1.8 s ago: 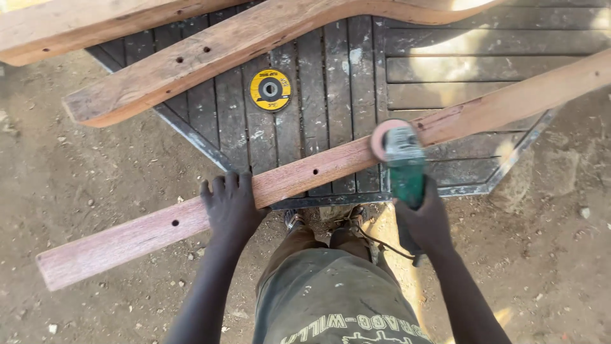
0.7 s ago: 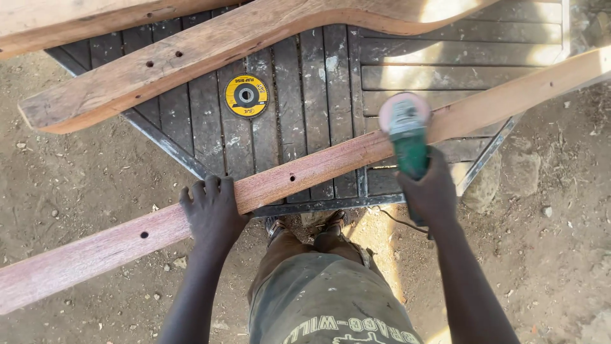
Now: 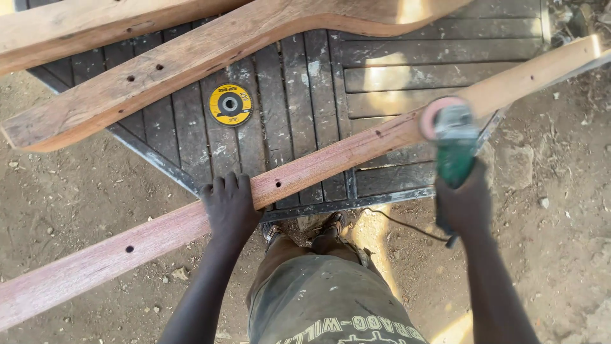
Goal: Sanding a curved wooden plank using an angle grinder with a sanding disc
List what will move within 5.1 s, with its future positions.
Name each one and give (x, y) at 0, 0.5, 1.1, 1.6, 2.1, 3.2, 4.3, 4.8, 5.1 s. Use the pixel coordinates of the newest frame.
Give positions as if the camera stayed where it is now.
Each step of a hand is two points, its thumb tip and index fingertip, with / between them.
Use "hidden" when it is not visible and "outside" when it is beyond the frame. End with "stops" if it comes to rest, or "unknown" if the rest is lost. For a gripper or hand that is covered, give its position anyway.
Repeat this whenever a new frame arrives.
green angle grinder with sanding disc: (454, 161) (482, 163) (382, 201) (353, 220) (348, 223) (316, 234) (472, 165) (438, 181) (440, 180)
left hand: (254, 213)/(243, 183) (268, 203)/(245, 181) (263, 212)/(248, 177) (243, 224)/(224, 186) (228, 234)/(208, 194) (178, 256)/(149, 219) (295, 190)/(278, 168) (291, 188)/(286, 167) (305, 187)/(296, 159)
right hand: (435, 181)/(469, 161) (466, 180)/(494, 167) (370, 219)/(397, 195) (343, 239)/(361, 212) (340, 244)/(360, 212) (309, 257)/(330, 222) (455, 179)/(486, 165) (427, 200)/(457, 175) (425, 197)/(459, 176)

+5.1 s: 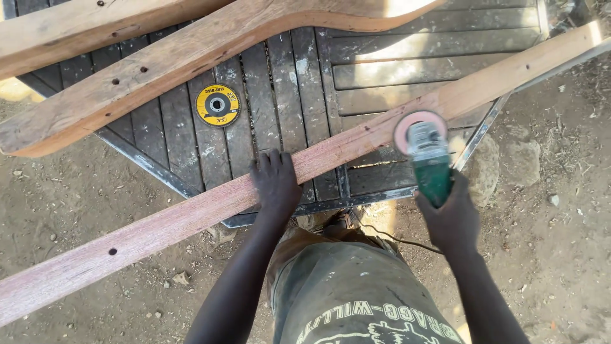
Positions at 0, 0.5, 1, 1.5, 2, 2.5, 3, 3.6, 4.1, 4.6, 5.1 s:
green angle grinder with sanding disc: (432, 175) (479, 170) (494, 203) (479, 199) (407, 185) (469, 191) (430, 188) (478, 201) (452, 186) (483, 200) (489, 209)
long curved wooden plank with holes: (351, 143) (350, 144) (340, 146) (278, 161) (279, 162) (278, 163) (279, 165) (280, 164) stops
left hand: (296, 186)/(285, 158) (300, 178)/(293, 154) (318, 173)/(316, 147) (290, 183)/(278, 145) (314, 182)/(306, 146) (310, 181)/(305, 147) (315, 182)/(306, 148) stops
right hand: (416, 193)/(452, 171) (461, 182)/(491, 171) (500, 207)/(475, 201) (472, 211)/(464, 199) (396, 208)/(421, 177) (450, 198)/(474, 192) (415, 206)/(444, 188) (462, 208)/(486, 200) (440, 202)/(465, 184) (472, 215)/(493, 197) (473, 216)/(497, 210)

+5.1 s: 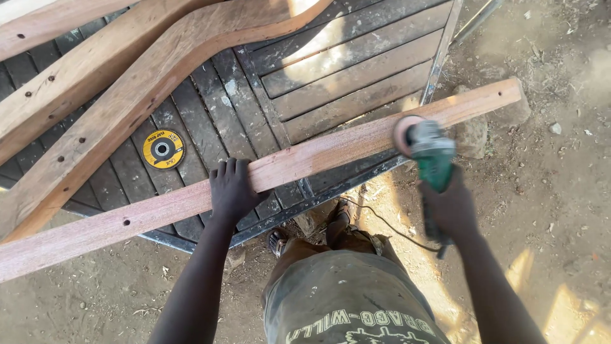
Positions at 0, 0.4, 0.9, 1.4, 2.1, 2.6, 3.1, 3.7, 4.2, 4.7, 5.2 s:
green angle grinder with sanding disc: (434, 172) (350, 197) (447, 179) (347, 173) (392, 174) (405, 173) (526, 137) (570, 119) (512, 138) (572, 122) (489, 129)
long curved wooden plank with holes: (230, 185) (229, 186) (229, 187) (231, 186) (231, 184) (232, 183) (295, 157) (312, 155) (320, 153) (314, 155) (319, 151)
left hand: (270, 197)/(249, 165) (271, 195)/(248, 164) (267, 196)/(247, 167) (269, 195)/(248, 165) (270, 195)/(249, 164) (283, 170)/(266, 155) (400, 111)/(372, 118) (396, 110)/(376, 119) (391, 121)/(380, 120) stops
right hand: (418, 184)/(445, 169) (345, 218)/(366, 179) (433, 180)/(455, 180) (345, 196)/(364, 158) (380, 189)/(407, 168) (397, 189)/(416, 164) (516, 149)/(530, 134) (556, 125)/(569, 127) (518, 155)/(521, 134) (559, 127)/(574, 128) (495, 148)/(491, 118)

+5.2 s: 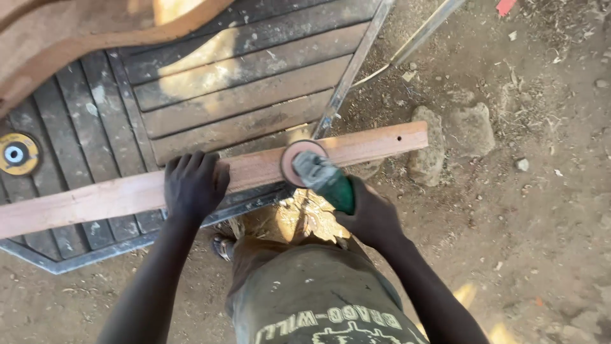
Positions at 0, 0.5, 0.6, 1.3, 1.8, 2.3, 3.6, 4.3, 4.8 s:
green angle grinder with sanding disc: (334, 189) (468, 161) (460, 163) (429, 171) (414, 170) (340, 177) (429, 184) (356, 190) (440, 172)
long curved wooden plank with holes: (95, 202) (77, 203) (77, 203) (81, 203) (78, 203) (85, 201) (93, 200) (93, 203) (85, 202)
left hand: (226, 165)/(216, 158) (213, 165)/(199, 168) (212, 167)/(199, 169) (214, 164)/(200, 164) (211, 165)/(199, 164) (203, 165)/(200, 165) (207, 168)/(201, 164) stops
right hand: (329, 214)/(346, 176) (453, 166)/(470, 167) (443, 171)/(462, 170) (417, 182)/(440, 171) (397, 182)/(423, 174) (335, 198)/(353, 161) (414, 197)/(438, 181) (347, 212)/(370, 183) (423, 182)/(448, 173)

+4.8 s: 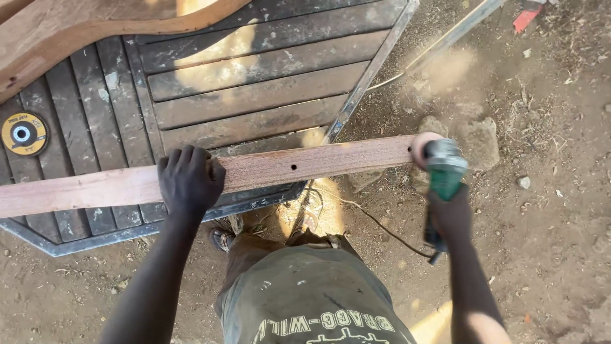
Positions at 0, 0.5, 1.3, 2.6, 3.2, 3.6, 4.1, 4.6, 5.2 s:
green angle grinder with sanding disc: (444, 185) (423, 180) (355, 195) (192, 237) (20, 222) (187, 234) (254, 235) (415, 198) (433, 232)
long curved wooden plank with holes: (90, 189) (72, 198) (68, 198) (41, 199) (39, 198) (39, 199) (58, 199) (71, 193) (100, 188)
left hand: (214, 165)/(206, 159) (198, 161)/(196, 152) (107, 155)/(114, 168) (66, 213)/(44, 185) (62, 210)/(34, 186) (58, 213)/(36, 188) (123, 176)/(115, 161) (182, 209)/(164, 159) (203, 186)/(186, 147)
right hand: (427, 194)/(452, 187) (406, 185)/(426, 187) (334, 211)/(368, 198) (163, 245)/(217, 239) (10, 247)/(38, 202) (167, 252)/(206, 238) (230, 257)/(271, 229) (399, 206)/(424, 200) (437, 231)/(421, 224)

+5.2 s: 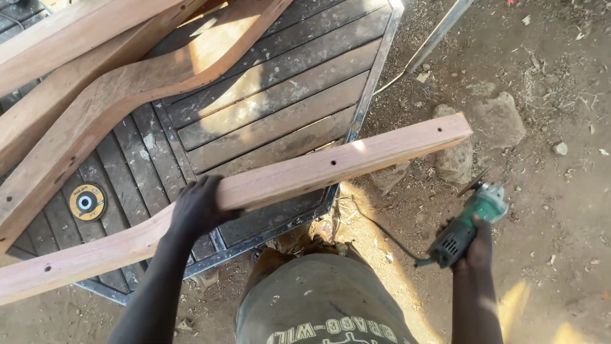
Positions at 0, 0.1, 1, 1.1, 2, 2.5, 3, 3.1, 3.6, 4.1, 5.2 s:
green angle grinder with sanding disc: (473, 220) (472, 224) (417, 200) (411, 195) (306, 236) (194, 294) (161, 316) (165, 317) (167, 321) (49, 343) outside
long curved wooden plank with holes: (160, 232) (177, 218) (213, 208) (227, 199) (278, 189) (227, 226) (186, 254) (178, 261) (215, 235) (178, 257) (106, 290)
left hand: (244, 215)/(224, 183) (259, 197)/(243, 160) (201, 239)/(190, 213) (207, 236)/(199, 210) (214, 235)/(206, 212) (115, 281)/(92, 254) (111, 304)/(79, 279) (84, 300)/(63, 284) (36, 283)/(24, 283) (25, 296)/(55, 283) (2, 303)/(41, 291)
right hand: (476, 218)/(458, 214) (475, 224)/(453, 221) (418, 209)/(402, 202) (413, 205)/(398, 195) (308, 243)/(298, 236) (188, 308)/(196, 295) (147, 339)/(171, 312) (150, 343)/(178, 312) (145, 341)/(184, 308) outside/(70, 327) outside

